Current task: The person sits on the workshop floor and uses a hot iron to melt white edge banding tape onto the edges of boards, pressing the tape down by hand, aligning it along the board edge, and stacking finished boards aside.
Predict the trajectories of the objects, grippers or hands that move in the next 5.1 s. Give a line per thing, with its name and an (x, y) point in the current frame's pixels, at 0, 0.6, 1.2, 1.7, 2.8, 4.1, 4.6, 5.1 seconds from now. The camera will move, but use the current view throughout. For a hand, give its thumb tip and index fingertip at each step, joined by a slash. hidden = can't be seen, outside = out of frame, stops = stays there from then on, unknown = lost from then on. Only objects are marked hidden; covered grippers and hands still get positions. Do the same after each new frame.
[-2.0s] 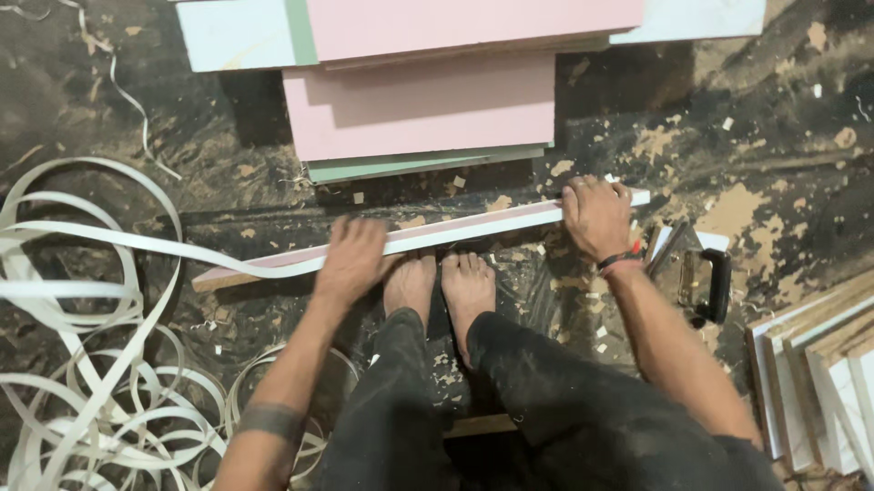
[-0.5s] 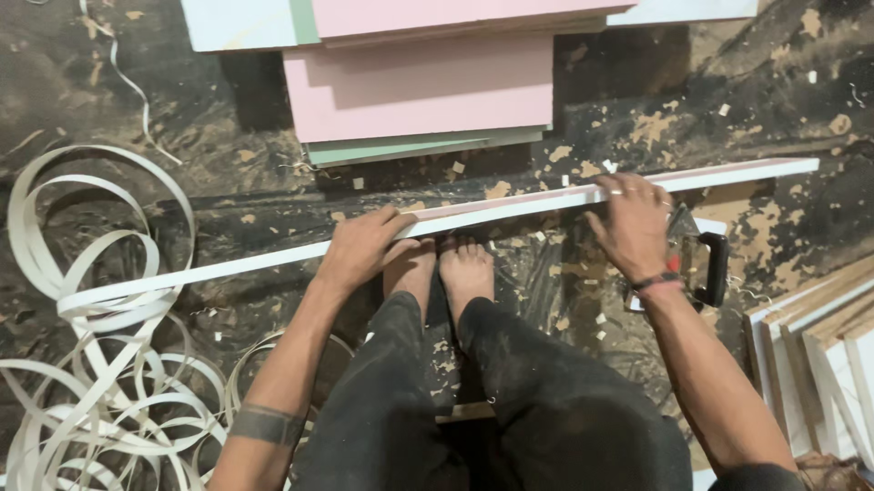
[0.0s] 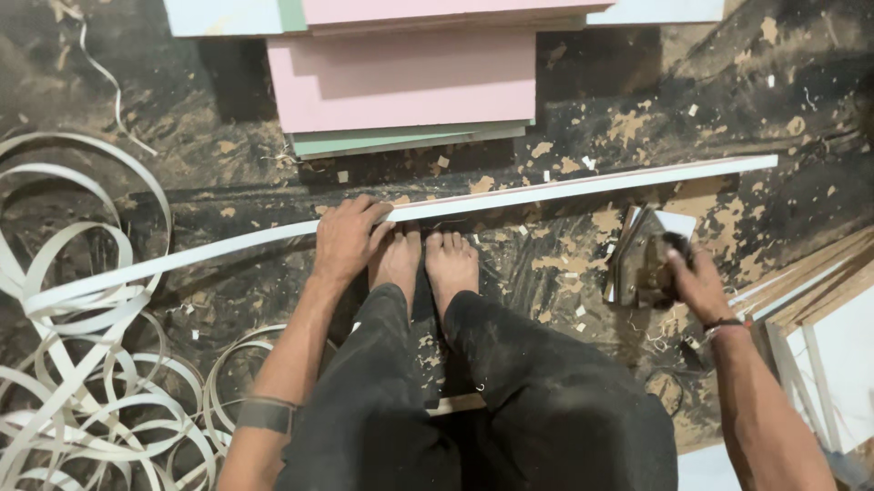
white edge banding tape: (102, 321) (80, 337) (30, 387) (17, 406) (3, 430) outside (48, 398) (48, 398)
old metal iron with black handle: (649, 262) (582, 188) (469, 198) (429, 208) (412, 219) stops
left hand: (393, 226)/(389, 211) (399, 223)/(395, 210) (400, 218)/(396, 204) (379, 210)/(374, 206) (389, 203)/(382, 201) (403, 201)/(392, 204) (336, 228)/(332, 218) (374, 220)/(380, 187)
right hand: (667, 250)/(665, 241) (573, 217)/(603, 207) (450, 211)/(472, 187) (415, 204)/(436, 181) (402, 188)/(426, 189) (411, 190)/(436, 190) (407, 190)/(428, 185) (407, 194)/(423, 193)

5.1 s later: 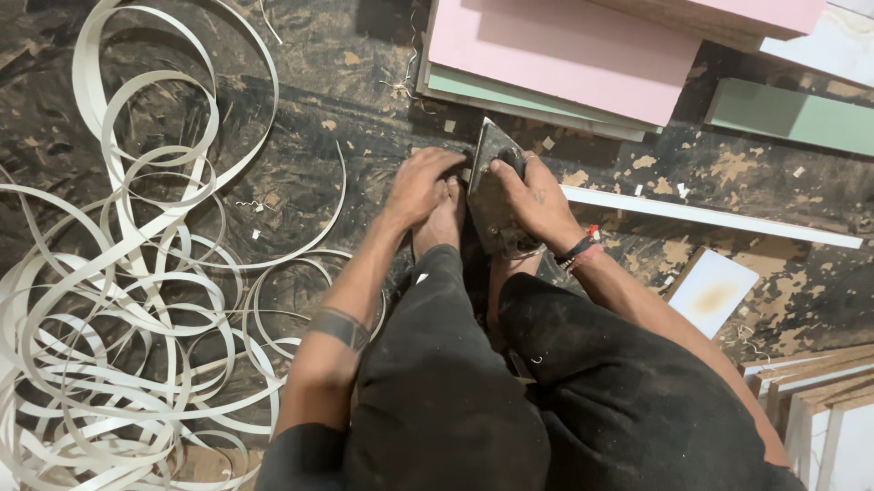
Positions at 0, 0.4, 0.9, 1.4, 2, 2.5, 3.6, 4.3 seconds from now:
long narrow pink board: (662, 209) (662, 209) (657, 210) (660, 211) (660, 210) (644, 209) (561, 208) (565, 207)
old metal iron with black handle: (501, 188) (511, 187) (643, 216) (551, 193) (583, 203) (694, 293) (708, 303) (708, 303)
left hand: (445, 183)/(462, 152) (459, 188)/(470, 169) (453, 188)/(467, 173) (451, 192)/(466, 175) (454, 189)/(467, 174) (441, 202)/(447, 169) (450, 167)/(433, 147) (431, 133)/(401, 114)
right hand: (498, 166)/(507, 171) (511, 171)/(527, 169) (652, 184)/(657, 190) (531, 180)/(550, 173) (570, 186)/(591, 180) (679, 296)/(695, 290) (535, 218)/(552, 187) (527, 216)/(545, 190)

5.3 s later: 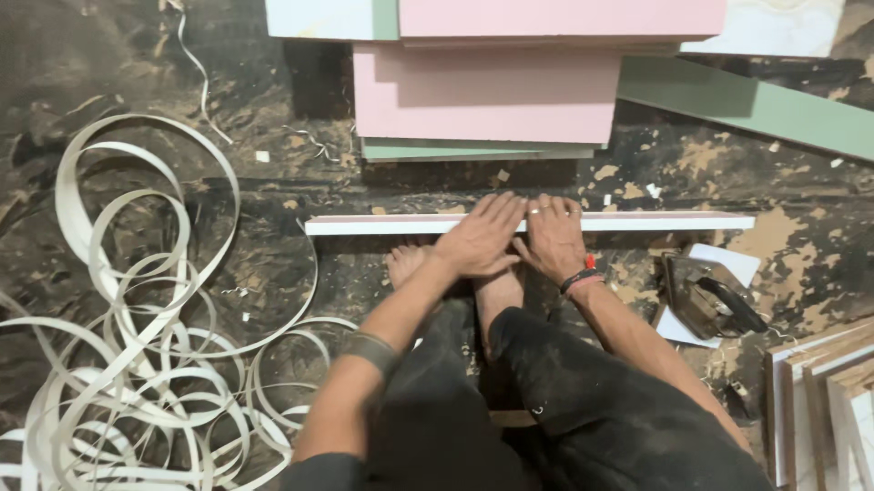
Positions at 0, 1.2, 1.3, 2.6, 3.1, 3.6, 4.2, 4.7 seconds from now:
long narrow pink board: (530, 222) (661, 208) (677, 209) (582, 191) stops
white edge banding tape: (143, 327) (143, 327) (143, 327) (143, 327) (143, 327) (143, 327) (143, 327) (68, 464)
long narrow green board: (744, 105) (744, 105) (744, 105) (762, 118) (777, 123) (776, 194) stops
left hand: (522, 262)/(525, 201) (449, 240)/(438, 191) (454, 243)/(448, 195) (364, 263)/(364, 242) (361, 276)/(362, 255) (362, 271)/(361, 248) (360, 271)/(369, 248) (439, 266)/(464, 235)
right hand: (513, 240)/(529, 204) (576, 228)/(581, 182) (574, 226)/(575, 176) (643, 126)/(659, 89) (680, 130)/(667, 72) (674, 174)/(663, 137) (645, 173)/(633, 139) (470, 242)/(465, 225)

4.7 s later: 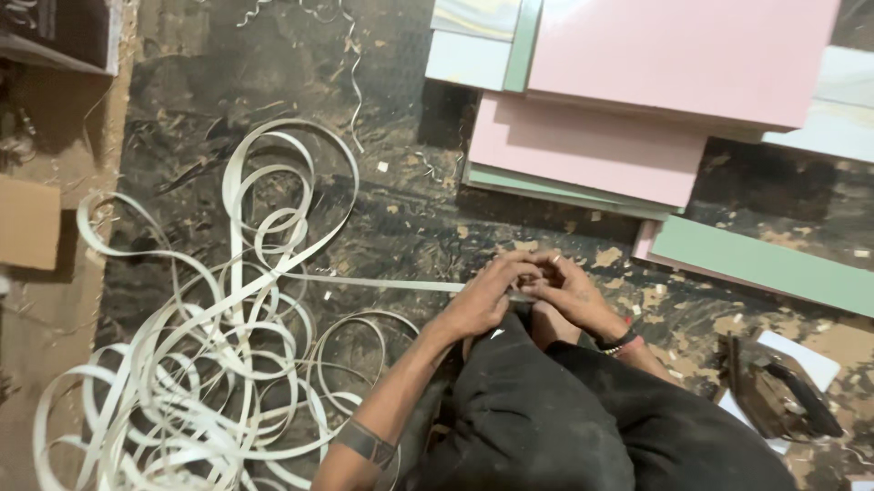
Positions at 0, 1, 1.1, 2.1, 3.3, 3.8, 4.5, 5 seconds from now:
white edge banding tape: (218, 334) (266, 251) (267, 250) (260, 273) (265, 269) (259, 269) stops
pink rectangular panel: (680, 57) (668, 46) (652, 53) (610, 163) (580, 200) hidden hidden hidden
pink rectangular panel: hidden hidden (760, 42) (760, 42) (614, 114) (576, 170) (577, 175) hidden
green rectangular panel: (522, 48) (522, 48) (522, 48) (522, 48) (522, 48) (522, 48) (655, 47) (610, 161)
left hand: (502, 296)/(532, 271) (488, 295)/(490, 276) (493, 300)/(496, 282) (451, 171)/(440, 138) (493, 153)/(482, 116) (459, 200)/(448, 185) (498, 97)/(490, 67) (448, 199)/(449, 184)
right hand: (534, 282)/(532, 267) (695, 163)/(758, 107) (676, 193)/(715, 146) (674, 248)/(707, 212) (688, 202)/(744, 173) (678, 238)/(691, 229) (713, 122)/(763, 94) (677, 236)/(695, 220)

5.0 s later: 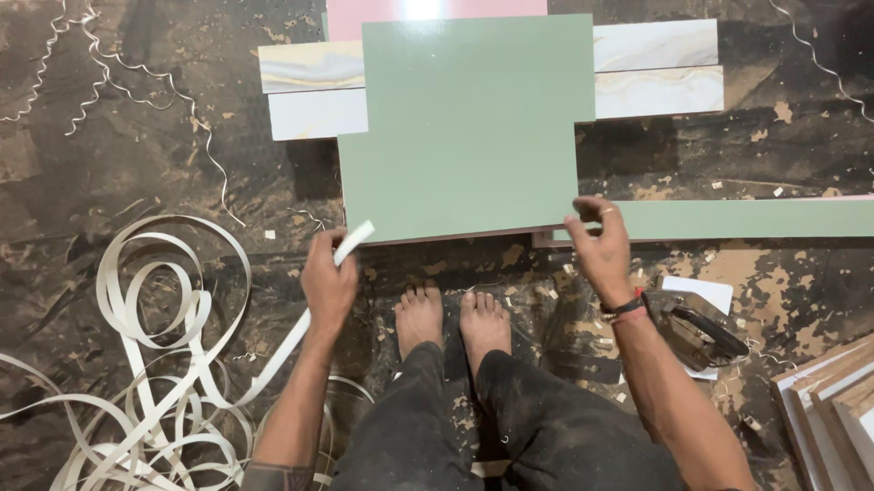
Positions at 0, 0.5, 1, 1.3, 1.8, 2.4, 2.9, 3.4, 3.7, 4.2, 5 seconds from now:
white edge banding tape: (171, 375) (174, 368) (169, 373) (170, 379) (146, 327) (138, 408) (167, 407) outside outside outside outside
old metal iron with black handle: (696, 330) (696, 330) (696, 330) (696, 330) (696, 330) (696, 330) (696, 330) (696, 330) (696, 330) (696, 330) (639, 289)
green rectangular panel: (478, 71) (479, 71) (472, 124) (449, 194) stops
long marble-patterned board: (318, 113) (318, 113) (318, 113) (318, 113) (498, 96) (608, 119) hidden outside hidden hidden (713, 352)
left hand: (348, 244)/(345, 229) (385, 86)/(371, 87) (333, 176)/(336, 143) (324, 192)/(320, 169) (283, 107)/(285, 107) (203, 182)/(197, 161) (323, 259)/(316, 237) unknown
right hand: (567, 215)/(579, 195) (560, 84)/(567, 71) (583, 164)/(610, 123) (592, 169)/(605, 150) (693, 90)/(746, 88) (869, 150)/outside unknown

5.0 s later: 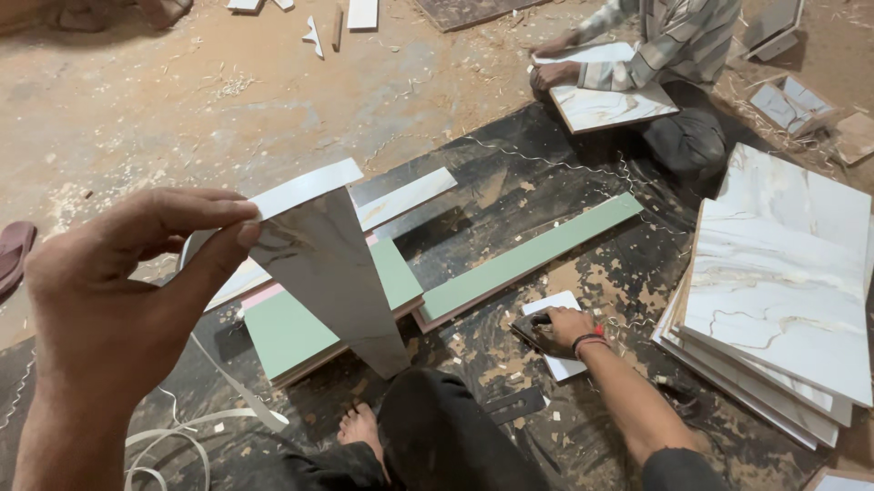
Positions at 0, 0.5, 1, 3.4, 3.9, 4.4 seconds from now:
white edge banding tape: (191, 423) (157, 450) outside outside outside outside
old metal iron with black handle: (549, 334) (552, 332) (469, 138) hidden hidden (384, 140)
long marble-patterned board: (335, 273) (350, 279) (350, 289) stops
left hand: (244, 231)/(238, 209) (291, 216)/(285, 199) (317, 183)/(309, 173) (311, 208)/(289, 204) (325, 205)/(263, 192) (327, 206)/(265, 190)
right hand: (535, 327)/(544, 312) (541, 286)/(538, 276) outside unknown

